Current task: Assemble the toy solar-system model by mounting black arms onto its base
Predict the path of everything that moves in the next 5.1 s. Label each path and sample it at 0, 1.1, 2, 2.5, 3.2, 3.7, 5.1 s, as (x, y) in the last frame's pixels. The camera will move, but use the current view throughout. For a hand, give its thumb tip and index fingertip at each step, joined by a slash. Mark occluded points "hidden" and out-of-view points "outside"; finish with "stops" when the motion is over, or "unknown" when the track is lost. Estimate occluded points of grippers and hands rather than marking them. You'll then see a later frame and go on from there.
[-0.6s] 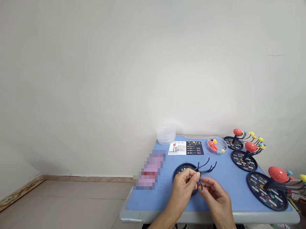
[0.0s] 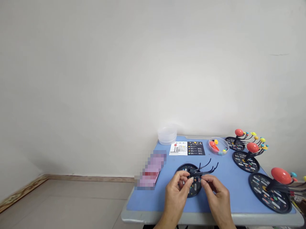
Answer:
right hand: (202, 181)/(200, 182) (198, 175)/(196, 178) (197, 173)/(194, 177) (196, 174)/(194, 178) (198, 176)/(196, 175) (202, 176)/(201, 168) (200, 172)/(196, 176)

